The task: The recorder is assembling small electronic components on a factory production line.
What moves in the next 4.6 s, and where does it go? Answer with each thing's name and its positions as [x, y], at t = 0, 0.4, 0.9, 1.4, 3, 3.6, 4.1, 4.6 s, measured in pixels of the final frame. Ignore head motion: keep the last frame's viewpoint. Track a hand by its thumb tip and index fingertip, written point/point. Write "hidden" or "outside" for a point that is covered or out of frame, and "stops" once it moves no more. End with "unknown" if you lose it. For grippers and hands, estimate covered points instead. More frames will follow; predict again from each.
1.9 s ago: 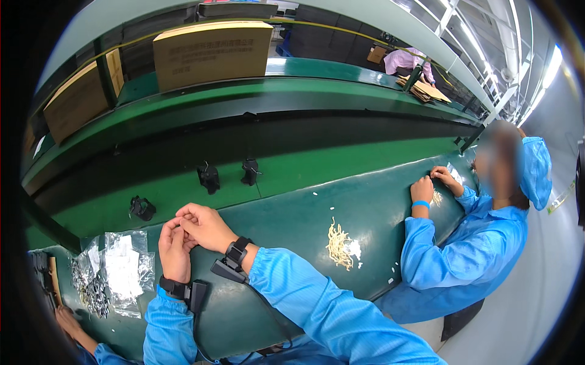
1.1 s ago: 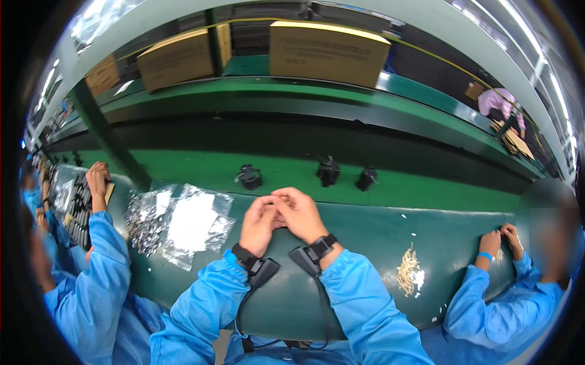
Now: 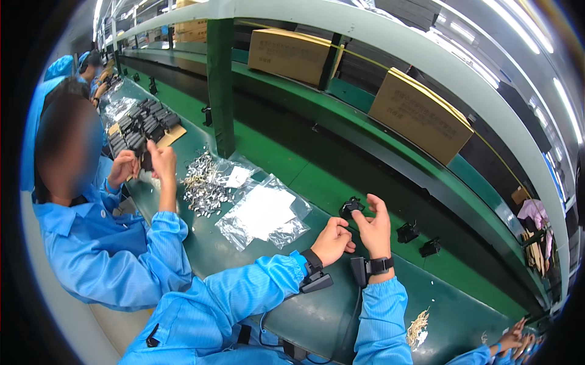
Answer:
black plastic component with wires: [352, 208] [368, 209] [361, 236] [363, 237] [387, 219] [395, 223] [403, 225] [403, 225]
left hand: [348, 234]/[346, 225] [343, 234]/[338, 216] [354, 243]/[357, 222] [353, 250]/[353, 236] [345, 243]/[348, 231] [345, 242]/[348, 232] [351, 241]/[352, 231] [353, 244]/[355, 235]
right hand: [356, 213]/[369, 198] [360, 213]/[373, 200] [362, 249]/[382, 227] [360, 252]/[364, 247] [374, 224]/[394, 210] [380, 229]/[405, 215] [410, 198]/[430, 175] outside

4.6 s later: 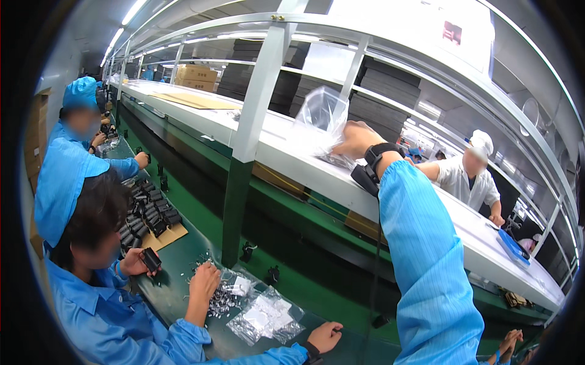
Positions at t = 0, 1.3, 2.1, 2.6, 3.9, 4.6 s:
small clear bag of parts: [236, 116] [236, 116] [236, 116] [234, 113] [455, 194] hidden
left hand: [340, 334]/[340, 327] [342, 332]/[343, 324] [203, 280]/[212, 275] [162, 175]/[166, 177] [334, 333]/[335, 327] [338, 334]/[340, 326]
right hand: [337, 146]/[347, 137] [361, 160]/[364, 135] [296, 113]/[292, 100] [249, 122]/[249, 117] [461, 201]/[461, 198] [328, 333]/[326, 327]

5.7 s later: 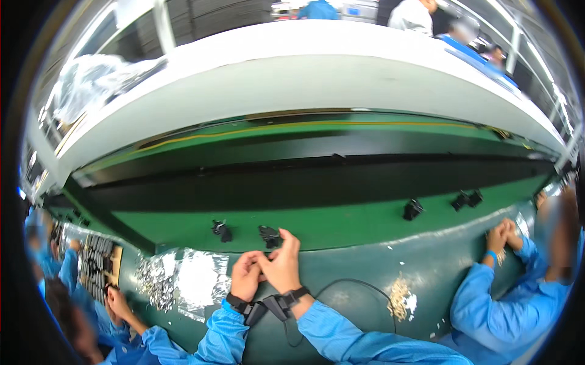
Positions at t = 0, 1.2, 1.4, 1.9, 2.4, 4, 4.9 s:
black plastic component with wires: [270, 236] [385, 213] [458, 234] stops
black plastic component with wires: [222, 230] [222, 230] [222, 230] [386, 198] [419, 215] stops
left hand: [259, 264]/[260, 253] [271, 259]/[271, 248] [272, 260]/[274, 249] [272, 259]/[273, 247] [270, 259]/[270, 249] [258, 255]/[265, 252] [263, 257]/[266, 249]
right hand: [260, 251]/[279, 233] [388, 215]/[411, 198] [268, 233]/[277, 204] [381, 198]/[389, 192] [360, 230]/[385, 209] [261, 257]/[256, 253] [279, 288]/[280, 280]

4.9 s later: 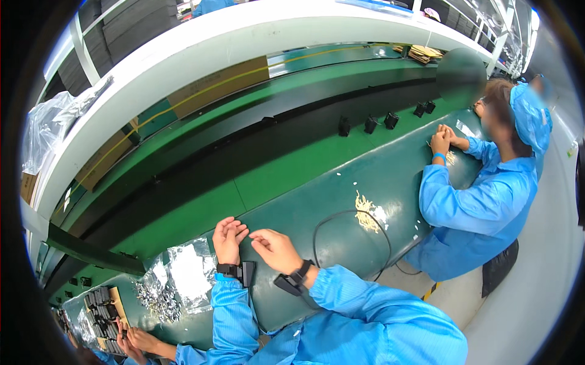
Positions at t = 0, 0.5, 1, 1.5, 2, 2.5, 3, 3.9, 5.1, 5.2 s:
black plastic component with wires: hidden hidden hidden hidden [140, 251] [140, 251] [140, 251] [185, 226] [265, 241] [268, 241]
left hand: [233, 226]/[233, 218] [233, 224]/[233, 217] [229, 225]/[230, 219] [229, 224]/[229, 219] [238, 224]/[238, 217] [239, 225]/[240, 218] [175, 223]/[166, 215] [190, 226]/[186, 217] [275, 259]/[259, 236] [278, 259]/[263, 237]
right hand: [256, 242]/[254, 236] [519, 308]/[521, 301] unknown

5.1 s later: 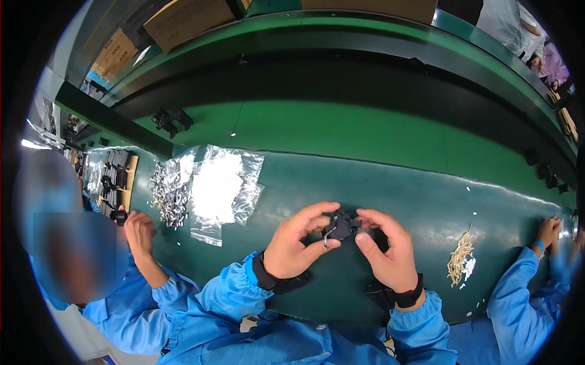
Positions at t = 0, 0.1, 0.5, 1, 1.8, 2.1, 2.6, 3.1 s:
black plastic component with wires: [341, 226] [345, 229] [333, 229] [339, 242] [338, 233] stops
left hand: [335, 246]/[334, 205] [337, 248]/[339, 209] [337, 243]/[326, 218] [344, 257]/[345, 239] [335, 247]/[342, 241] stops
right hand: [360, 235]/[362, 217] [357, 238]/[360, 219] [366, 244]/[371, 235] [354, 249]/[361, 245] [352, 248]/[356, 239] [351, 250]/[353, 241] stops

